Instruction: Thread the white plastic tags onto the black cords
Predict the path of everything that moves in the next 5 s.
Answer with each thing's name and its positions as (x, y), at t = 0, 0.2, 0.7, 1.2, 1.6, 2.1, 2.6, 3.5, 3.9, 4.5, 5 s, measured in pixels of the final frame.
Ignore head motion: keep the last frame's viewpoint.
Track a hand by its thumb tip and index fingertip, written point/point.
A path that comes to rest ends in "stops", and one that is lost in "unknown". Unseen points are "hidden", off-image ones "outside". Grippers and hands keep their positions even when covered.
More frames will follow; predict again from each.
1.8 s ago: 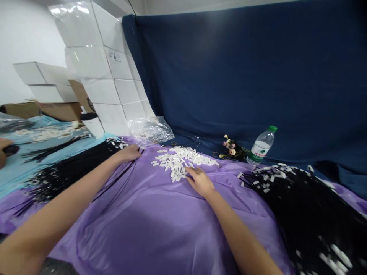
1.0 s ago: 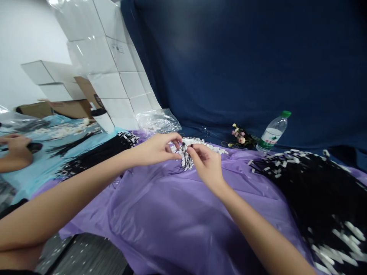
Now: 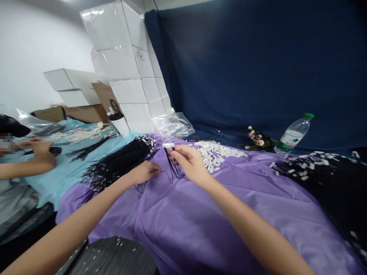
bundle of black cords with a white end: (173, 166) (183, 165) (235, 154) (223, 192) (258, 195) (255, 193) (268, 179) (247, 212) (243, 213) (245, 210) (237, 204)
small white plastic tag: hidden hidden hidden hidden hidden (219, 164) (234, 174) (228, 170) (244, 171) (244, 166) (232, 153)
left hand: (160, 171)/(163, 174) (158, 174)/(161, 177) (168, 175)/(174, 165) (211, 189)/(212, 193) (239, 187)/(236, 187) (235, 182)/(232, 185) (235, 181)/(234, 179) (226, 170)/(228, 172) (243, 171)/(244, 175) (245, 168)/(245, 173) (233, 153)/(236, 156)
right hand: (174, 153)/(170, 154) (194, 138)/(191, 137) (233, 142)/(231, 140) (226, 194)/(221, 186) (265, 169)/(251, 166) (223, 164)/(218, 163) (236, 177)/(235, 165) (230, 194)/(227, 183) (240, 191)/(238, 182) (238, 184)/(245, 182) (250, 200)/(242, 186)

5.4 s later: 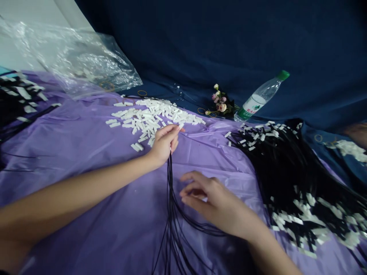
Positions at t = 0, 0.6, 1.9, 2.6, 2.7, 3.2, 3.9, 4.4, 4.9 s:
bundle of black cords with a white end: (173, 202) (177, 211) (177, 216) (179, 215) (178, 215) (174, 206) (174, 194) (174, 196) (174, 198)
small white plastic tag: (181, 126) (191, 139) (193, 141) (196, 142) (197, 144) (194, 145) (194, 149) (195, 151) (196, 153)
left hand: (181, 128)/(184, 132) (191, 140)/(194, 145) (193, 140)/(195, 147) (197, 142)/(198, 149) (197, 143)/(198, 151) (195, 145)/(195, 152) (194, 146)/(194, 150) (194, 150)/(195, 152) (197, 152)/(197, 156)
right hand: (185, 199)/(179, 184) (175, 178)/(187, 175) (172, 174)/(182, 168) (178, 170)/(186, 168) (180, 172)/(186, 168) (249, 140)/(250, 139) (209, 155)/(205, 150) (209, 156)/(208, 147) (210, 156)/(207, 150)

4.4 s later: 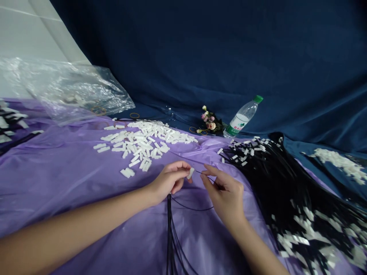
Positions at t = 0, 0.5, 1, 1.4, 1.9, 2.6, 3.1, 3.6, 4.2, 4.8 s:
bundle of black cords with a white end: (171, 231) (171, 233) (171, 238) (171, 252) (175, 251) (185, 245) (190, 249) (193, 229) (194, 231) (194, 236)
left hand: (190, 172)/(191, 174) (194, 174)/(193, 178) (193, 176)/(195, 178) (192, 180)/(194, 178) (192, 172)/(192, 173) (188, 169)/(186, 170) (191, 170)/(189, 171) (190, 168)/(186, 169) (189, 170)/(187, 171) (193, 174)/(189, 175)
right hand: (206, 177)/(204, 167) (207, 178)/(203, 171) (205, 181)/(201, 179) (204, 181)/(202, 178) (205, 191)/(201, 185) (185, 212)/(190, 203) (193, 195)/(200, 192) (233, 180)/(235, 164) (273, 158)/(273, 157) (246, 179)/(261, 174)

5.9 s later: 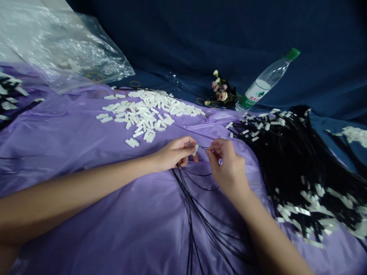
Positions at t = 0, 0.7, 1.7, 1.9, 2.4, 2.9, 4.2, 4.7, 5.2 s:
small white plastic tag: (196, 150) (197, 151) (198, 149) (197, 150) (197, 146) (193, 142) (193, 144) (194, 145) (195, 147)
right hand: (209, 152)/(212, 145) (211, 153)/(214, 151) (210, 153)/(213, 156) (209, 152)/(211, 156) (212, 152)/(212, 154) (194, 179)/(196, 179) (291, 136)/(294, 133) (274, 138)/(278, 136) (214, 155)/(211, 146)

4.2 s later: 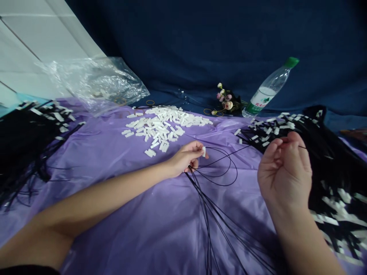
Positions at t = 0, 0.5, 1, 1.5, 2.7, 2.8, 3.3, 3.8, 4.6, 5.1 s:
small white plastic tag: (204, 151) (204, 152) (205, 154) (206, 156) (205, 160) (205, 160) (206, 156) stops
left hand: (206, 151)/(203, 152) (207, 152)/(204, 153) (206, 154)/(205, 154) (207, 155)/(207, 155) (208, 158)/(209, 160) (209, 158)/(209, 160) (208, 156)/(207, 156) stops
right hand: (293, 139)/(296, 137) (276, 142)/(281, 140) (223, 160)/(220, 152) (222, 159)/(217, 154) (218, 162)/(212, 165) (218, 162)/(212, 165) (213, 180)/(204, 179) (201, 188)/(197, 192) (295, 139)/(296, 140) (222, 163)/(233, 148)

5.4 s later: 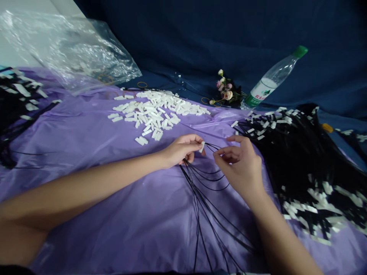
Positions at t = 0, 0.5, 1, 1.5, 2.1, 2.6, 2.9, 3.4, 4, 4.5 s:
bundle of black cords with a white end: (200, 194) (200, 194) (198, 195) (198, 194) (199, 195) (199, 195) (193, 185) (193, 185) (199, 191) (199, 190)
right hand: (216, 155)/(227, 141) (219, 153)/(224, 142) (213, 152)/(213, 148) (212, 157)/(208, 155) (195, 176)/(193, 175) (196, 173)/(192, 171) (202, 195)/(196, 201) (201, 205)/(196, 216) (259, 146)/(272, 141) (225, 154)/(225, 144)

